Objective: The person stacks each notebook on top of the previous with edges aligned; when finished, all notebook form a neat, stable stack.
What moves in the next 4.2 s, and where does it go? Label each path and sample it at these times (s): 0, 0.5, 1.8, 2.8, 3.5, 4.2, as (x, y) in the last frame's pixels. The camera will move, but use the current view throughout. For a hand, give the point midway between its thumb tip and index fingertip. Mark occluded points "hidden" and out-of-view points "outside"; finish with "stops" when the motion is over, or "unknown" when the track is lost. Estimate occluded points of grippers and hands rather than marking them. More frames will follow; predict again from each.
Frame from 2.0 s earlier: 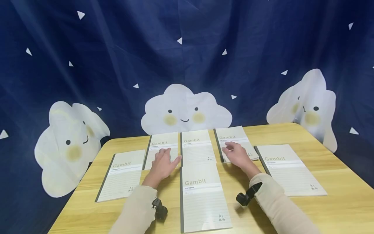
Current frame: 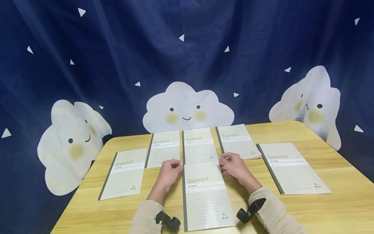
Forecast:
white Gambit notebook: (207, 192) (207, 192) (207, 190) (207, 186) (205, 180) (204, 169)

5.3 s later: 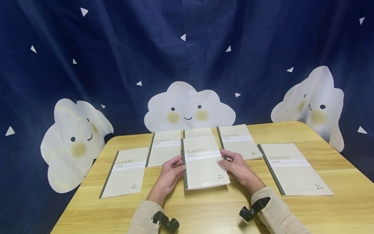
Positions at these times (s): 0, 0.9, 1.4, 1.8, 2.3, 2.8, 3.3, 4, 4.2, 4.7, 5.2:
white Gambit notebook: (204, 161) (203, 150) (202, 148) (201, 147) stops
left hand: (184, 162) (182, 155) (185, 155) (187, 152) (185, 155) (184, 152) (184, 153) (186, 155) (186, 150) (165, 146) (132, 155)
right hand: (218, 157) (218, 148) (216, 147) (215, 152) (214, 153) (211, 147) (210, 147) (210, 146) (205, 144) (190, 150) (175, 162)

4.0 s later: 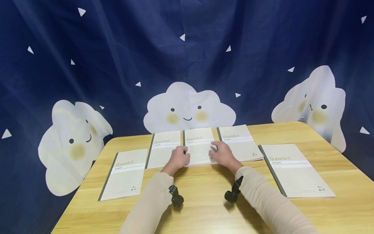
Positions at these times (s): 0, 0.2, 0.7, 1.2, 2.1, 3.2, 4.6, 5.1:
left hand: (186, 156) (186, 151) (165, 148) (131, 156) (111, 168) (109, 173) unknown
right hand: (210, 147) (205, 146) (190, 151) (174, 163) (142, 171) (138, 170) stops

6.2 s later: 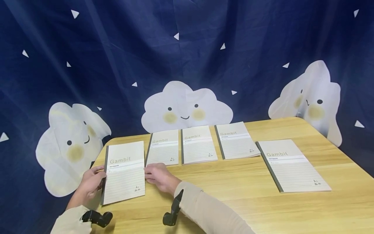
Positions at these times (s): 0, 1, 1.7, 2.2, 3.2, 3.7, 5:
white Gambit notebook: (124, 172) (158, 164) (190, 152) (197, 147) (197, 144) stops
left hand: (103, 171) (137, 162) (169, 155) (178, 153) (181, 148) (180, 148) (212, 149)
right hand: (143, 170) (173, 164) (205, 152) (211, 148) (210, 148) (213, 151) (233, 140)

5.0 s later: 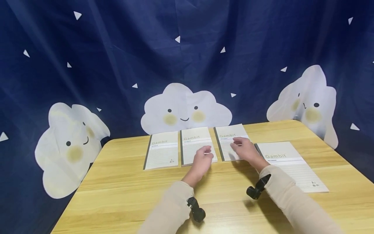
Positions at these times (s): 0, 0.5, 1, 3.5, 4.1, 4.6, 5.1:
white Gambit notebook: (291, 166) (291, 166) (291, 166) (268, 155) (242, 151) (223, 149) (210, 150)
left hand: (212, 151) (238, 162) (261, 166) (246, 160) (222, 156) (203, 156) (191, 156)
right hand: (233, 141) (256, 140) (288, 147) (284, 153) (259, 149) (240, 146) (225, 148)

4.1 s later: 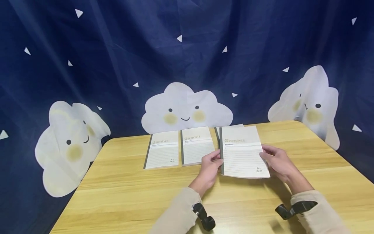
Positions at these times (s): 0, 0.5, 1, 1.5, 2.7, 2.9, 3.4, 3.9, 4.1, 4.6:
white Gambit notebook: (243, 151) (225, 149) (211, 150) (203, 149) (198, 145) stops
left hand: (223, 156) (204, 156) (191, 156) (184, 156) (182, 153) (182, 153) (182, 153) (182, 154) (183, 153) (185, 150)
right hand: (260, 150) (241, 146) (226, 148) (217, 147) (210, 146) (210, 146) (210, 147) (211, 152) (209, 149) (214, 144)

